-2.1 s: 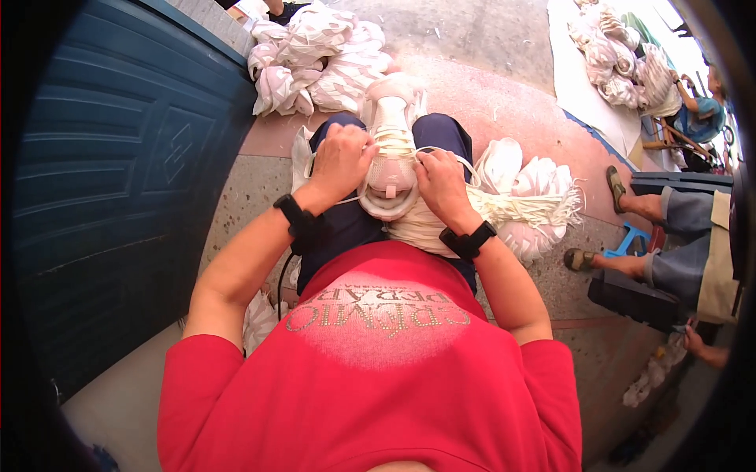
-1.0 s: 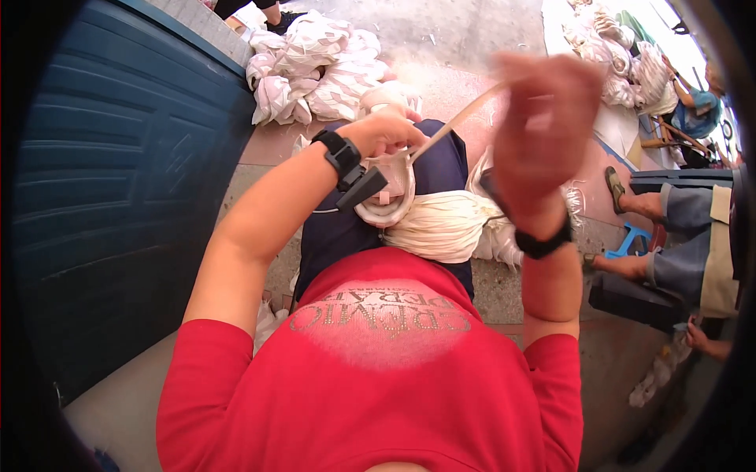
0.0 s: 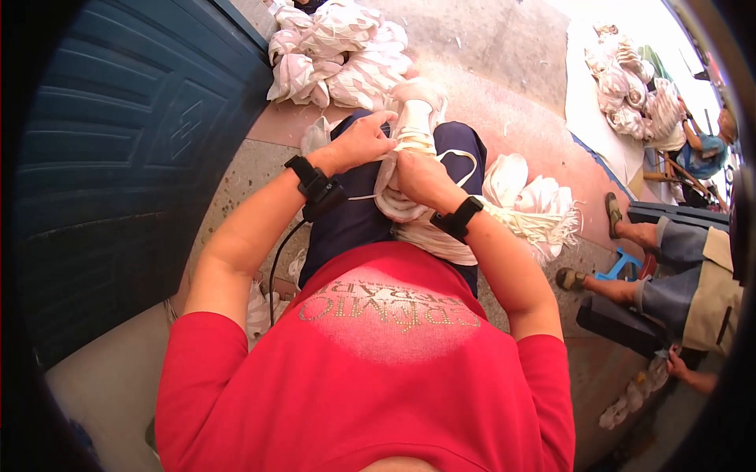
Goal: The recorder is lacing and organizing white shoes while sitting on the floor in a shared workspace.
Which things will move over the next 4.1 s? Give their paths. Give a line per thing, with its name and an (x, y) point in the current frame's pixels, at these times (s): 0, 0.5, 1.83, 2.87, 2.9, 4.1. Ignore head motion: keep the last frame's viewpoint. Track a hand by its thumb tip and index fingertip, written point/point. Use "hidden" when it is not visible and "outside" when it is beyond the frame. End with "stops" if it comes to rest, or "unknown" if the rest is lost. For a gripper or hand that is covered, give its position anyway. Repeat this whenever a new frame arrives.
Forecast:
white and pink shoe upper: (409, 147) (410, 163) (409, 156) stops
white shoelace: (415, 144) (438, 142) (422, 151) (410, 152) stops
left hand: (394, 144)/(397, 117) (415, 140)/(421, 125) (307, 48)/(317, 58) (366, 158)/(365, 161) (369, 159)/(367, 162) (386, 166)/(384, 165)
right hand: (399, 172)/(404, 171) (608, 65)/(584, 44) (597, 85)/(580, 94) (440, 177)/(443, 177) (439, 177)/(441, 178) (443, 173)/(442, 168)

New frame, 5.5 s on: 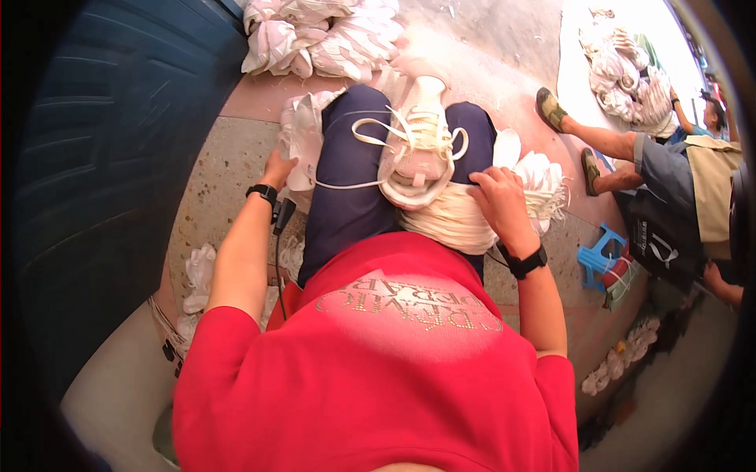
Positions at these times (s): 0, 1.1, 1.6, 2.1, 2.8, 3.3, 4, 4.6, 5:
white and pink shoe upper: (302, 139) (360, 97) (345, 91) (375, 123) (416, 152) (433, 147) (409, 152) (431, 111) (434, 138)
white shoelace: hidden hidden hidden hidden hidden hidden hidden (444, 155) (492, 166)
left hand: (303, 157)/(291, 150) (307, 94)/(285, 103) (279, 126)/(290, 117) (356, 207)/(341, 160) (288, 150)/(285, 131) (386, 212)/(394, 194) (371, 222)/(382, 206) (393, 162)/(405, 128) (405, 208)/(422, 187)
right hand: (476, 190)/(476, 180) (470, 190)/(472, 193) (457, 192)/(464, 191) (469, 173)/(457, 156) (435, 169)/(419, 143) (475, 156)/(465, 150) (432, 171)/(415, 166) (454, 138)/(441, 139) (441, 152)/(460, 138)

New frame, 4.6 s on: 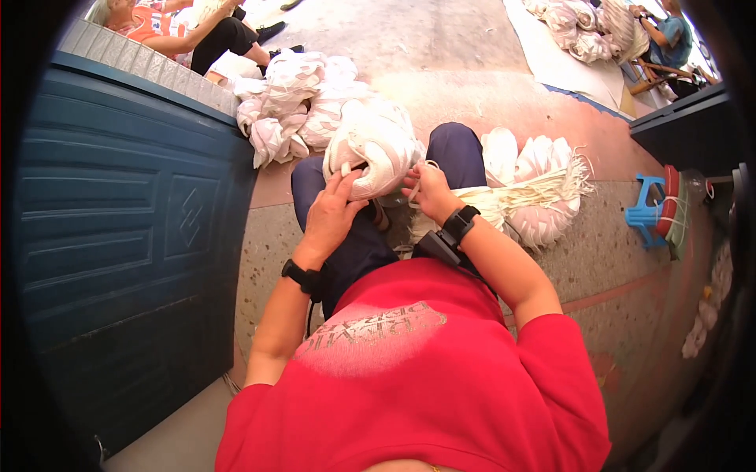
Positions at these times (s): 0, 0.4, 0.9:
white and pink shoe upper: (371, 147) (387, 168) (384, 166)
white shoelace: (421, 179) (450, 167) (451, 178)
left hand: (362, 201)/(358, 170) (393, 236)/(399, 212) (381, 208)/(368, 197)
right hand: (420, 161)/(413, 167) (397, 176)/(414, 157) (399, 193)/(409, 175)

